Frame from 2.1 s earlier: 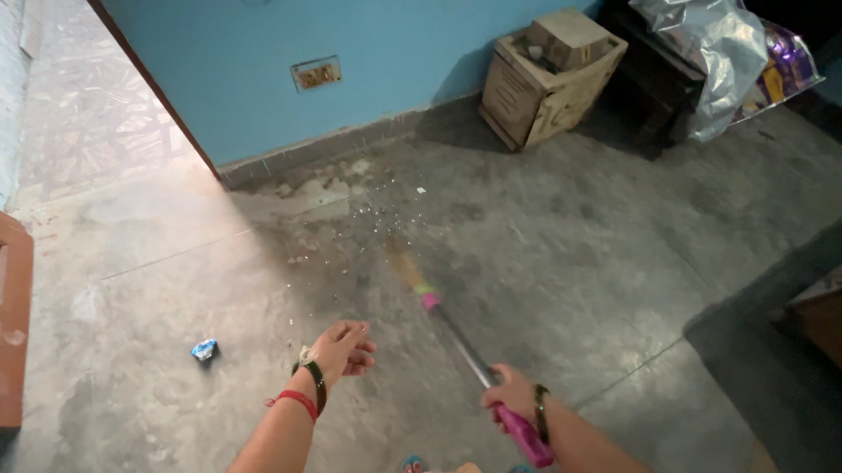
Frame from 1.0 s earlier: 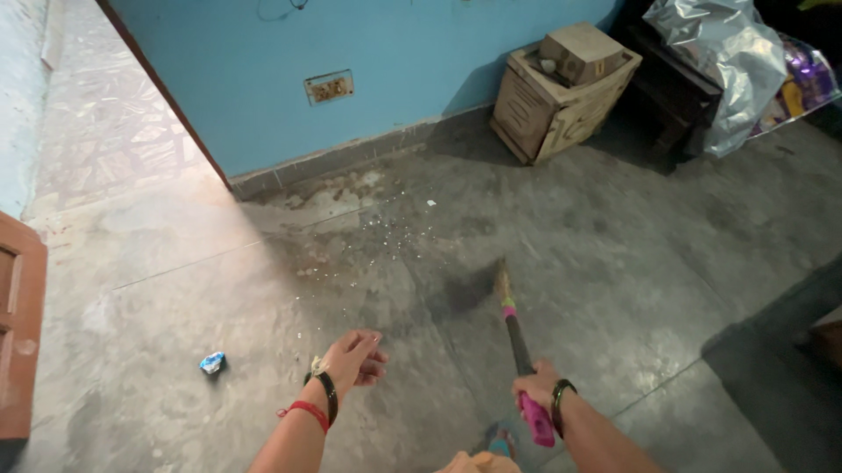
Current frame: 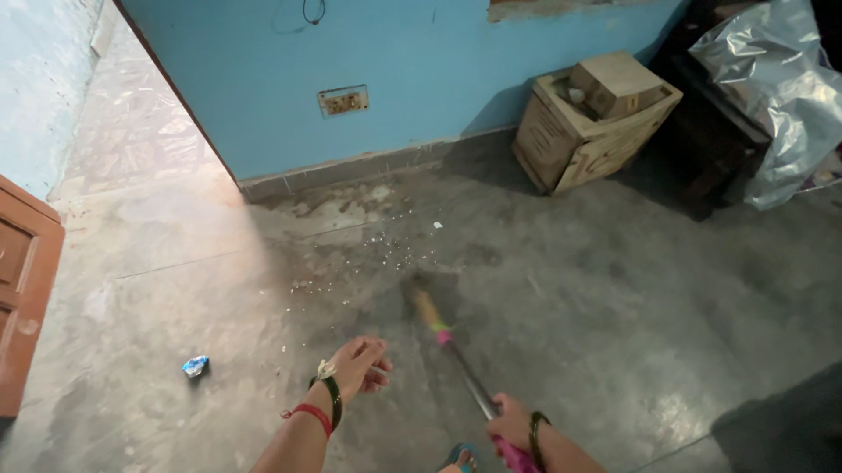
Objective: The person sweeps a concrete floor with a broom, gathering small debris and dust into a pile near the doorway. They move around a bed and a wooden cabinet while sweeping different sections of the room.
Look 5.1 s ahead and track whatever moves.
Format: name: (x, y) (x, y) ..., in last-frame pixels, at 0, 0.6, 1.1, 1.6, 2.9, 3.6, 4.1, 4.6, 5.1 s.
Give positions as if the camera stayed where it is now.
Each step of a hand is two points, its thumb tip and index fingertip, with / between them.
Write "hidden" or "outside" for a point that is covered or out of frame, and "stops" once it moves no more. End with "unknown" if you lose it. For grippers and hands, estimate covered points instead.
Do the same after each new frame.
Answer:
broom with pink handle: (463, 369) (512, 343) (479, 317) (465, 326) (479, 278) (443, 273) (430, 279) (490, 255) (427, 253)
small white paper scrap: (437, 225) (437, 225) (437, 225) (437, 225) (437, 225) (331, 207) stops
left hand: (380, 343)/(384, 345) (387, 328)/(388, 332) (405, 314)/(405, 317) (400, 319)/(401, 325) (370, 273)/(374, 277) (360, 260)/(363, 266) (361, 257)/(364, 262) (357, 246)/(361, 253) (358, 231)/(362, 238)
right hand: (490, 431)/(492, 402) (514, 391)/(526, 374) (508, 369)/(509, 348) (496, 374)/(496, 355) (492, 324)/(500, 307) (474, 315)/(478, 298) (465, 315)/(466, 301) (487, 285)/(493, 286) (467, 280)/(462, 269)

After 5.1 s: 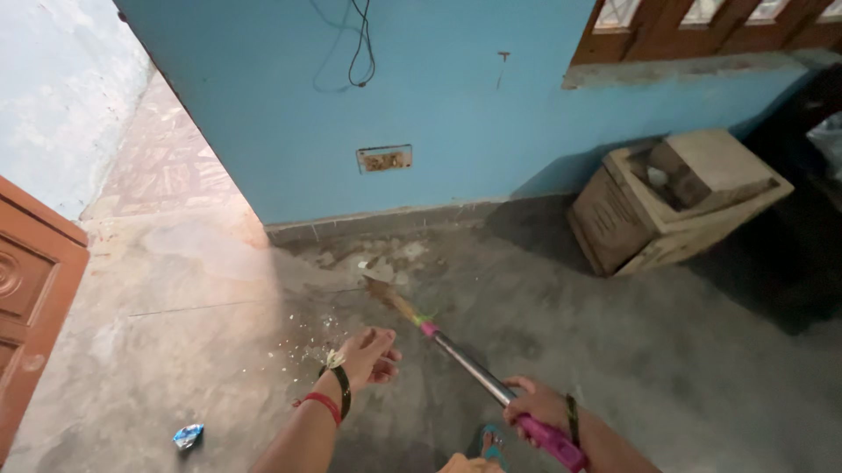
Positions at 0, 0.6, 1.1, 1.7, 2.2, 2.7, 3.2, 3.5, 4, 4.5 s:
broom with pink handle: (464, 361) (505, 321) (527, 287) (577, 259) (468, 294) (523, 231) (401, 239) (318, 254) (318, 273) (424, 281)
left hand: (389, 333)/(392, 335) (390, 324)/(391, 329) (432, 296)/(433, 304) (464, 279)/(460, 285) (429, 298)/(424, 304) (419, 302)/(418, 311) (356, 315)/(359, 320) (289, 350)/(297, 353) (274, 348)/(283, 351) (300, 334)/(309, 337)
right hand: (509, 414)/(504, 387) (531, 366)/(532, 351) (545, 320)/(544, 323) (581, 283)/(587, 284) (501, 325)/(496, 321) (500, 257)/(502, 261) (396, 264)/(401, 269) (339, 280)/(343, 279) (354, 296)/(355, 282) (406, 304)/(410, 311)

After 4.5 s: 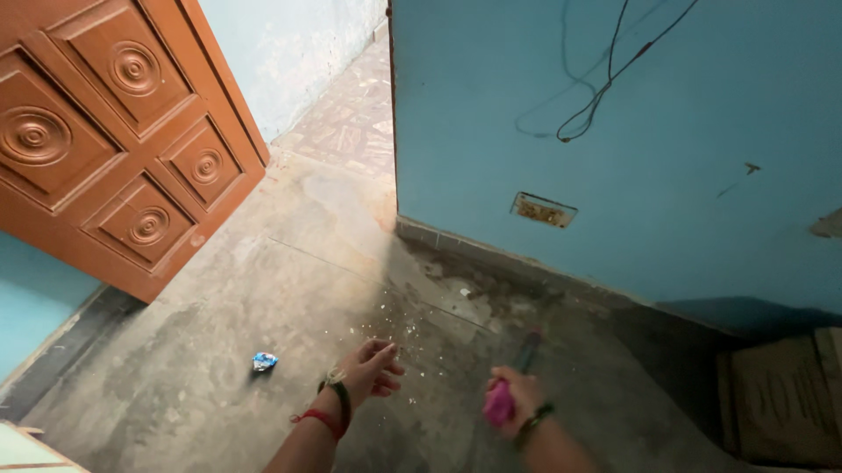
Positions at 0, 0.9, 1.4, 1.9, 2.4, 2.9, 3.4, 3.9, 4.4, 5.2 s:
broom with pink handle: (525, 356) (550, 375) (520, 386) (525, 415) (535, 408) (465, 422) (441, 465) outside outside outside
small white paper scrap: (464, 292) (464, 292) (362, 288) (338, 285) stops
left hand: (391, 348)/(395, 351) (409, 379)/(410, 382) (431, 404)/(432, 405) (431, 430)/(432, 430) (396, 457)/(399, 454) outside outside outside outside outside
right hand: (496, 367)/(496, 377) (544, 412)/(554, 411) (544, 439)/(547, 428) outside (540, 461)/(545, 455) outside/(492, 470) outside outside outside outside

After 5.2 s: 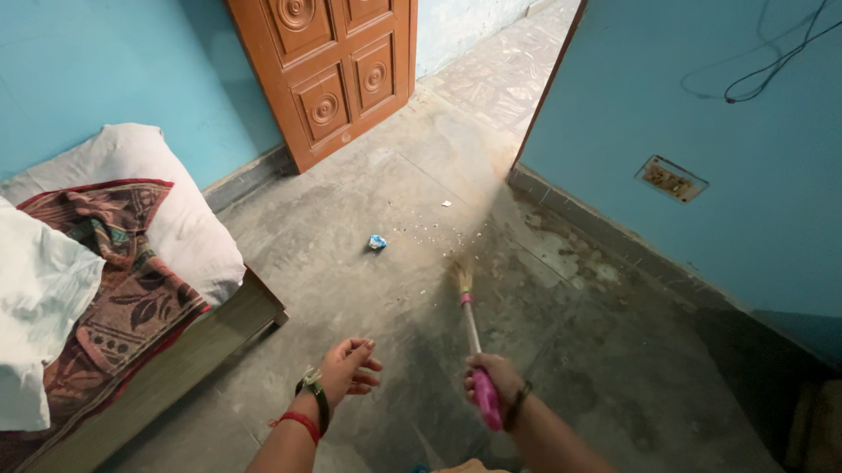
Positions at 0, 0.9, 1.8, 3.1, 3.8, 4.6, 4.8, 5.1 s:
broom with pink handle: (472, 328) (493, 311) (550, 315) (584, 291) (549, 261) (552, 238) stops
left hand: (370, 342)/(373, 349) (376, 334)/(380, 341) (440, 314)/(437, 321) (500, 295)/(496, 302) (498, 256)/(496, 263) (477, 245)/(475, 254) (471, 239)/(468, 248) (477, 241)/(474, 251)
right hand: (472, 360)/(473, 364) (491, 352)/(494, 350) (535, 331)/(536, 334) (579, 317)/(581, 320) (556, 292)/(559, 289) (554, 264)/(554, 262) (572, 278)/(575, 263) (571, 268)/(573, 265)

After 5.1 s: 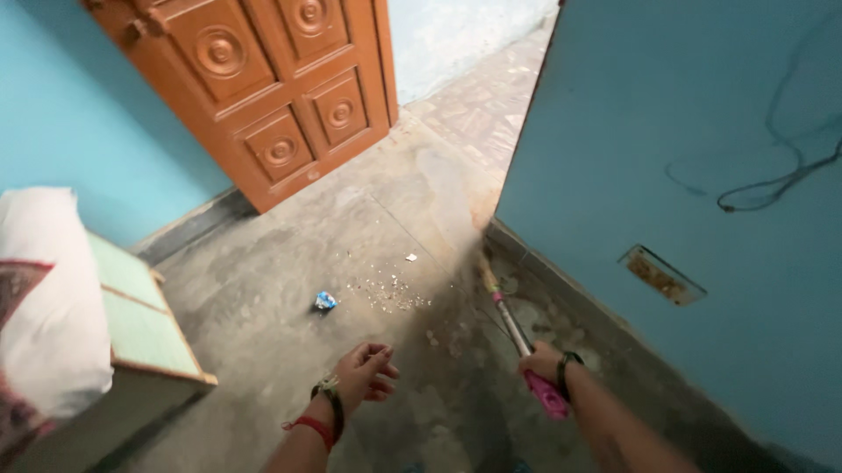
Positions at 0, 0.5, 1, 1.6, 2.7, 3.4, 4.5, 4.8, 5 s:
broom with pink handle: (510, 325) (508, 348) (508, 353) (498, 376) (512, 380) (497, 424) (426, 365) (402, 420) (411, 368)
left hand: (386, 349)/(389, 353) (412, 386)/(415, 386) (402, 412)/(404, 412) outside outside outside outside outside/(377, 472) outside
right hand: (517, 368)/(526, 358) (510, 389)/(511, 387) (499, 389)/(500, 395) (499, 413)/(500, 419) (569, 398)/(559, 385) (539, 418)/(539, 414) (482, 395)/(469, 382) (467, 426)/(450, 407) (461, 391)/(448, 366)

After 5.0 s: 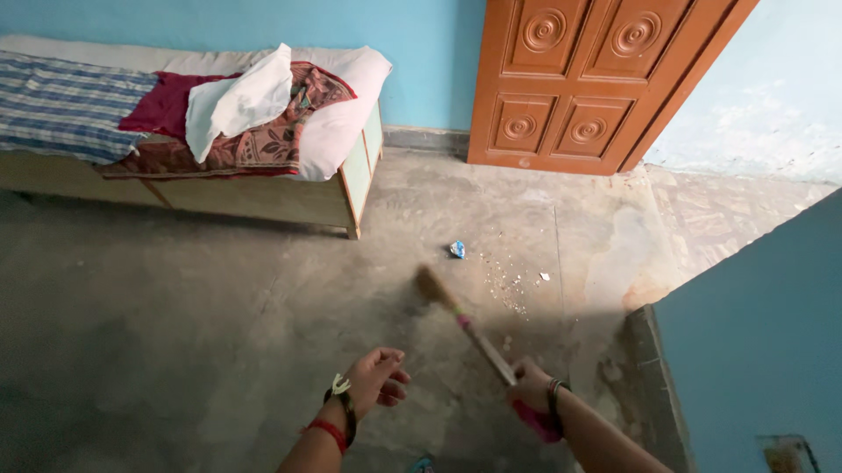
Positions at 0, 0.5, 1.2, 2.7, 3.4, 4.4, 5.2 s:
broom with pink handle: (484, 346) (452, 332) (430, 290) (434, 220) (420, 202) (413, 155) (424, 160)
crumpled blue wrapper: (457, 248) (485, 216) (478, 205) stops
left hand: (398, 351)/(402, 359) (410, 335)/(413, 345) (358, 332)/(363, 339) (379, 226)/(383, 236) (372, 169)/(375, 179) (357, 146)/(362, 157) (364, 140)/(369, 152)
right hand: (504, 397)/(510, 373) (476, 382)/(483, 365) (446, 332)/(450, 333) (456, 250)/(462, 245) (437, 230)/(447, 228) (418, 178)/(422, 181) (417, 180)/(415, 182)

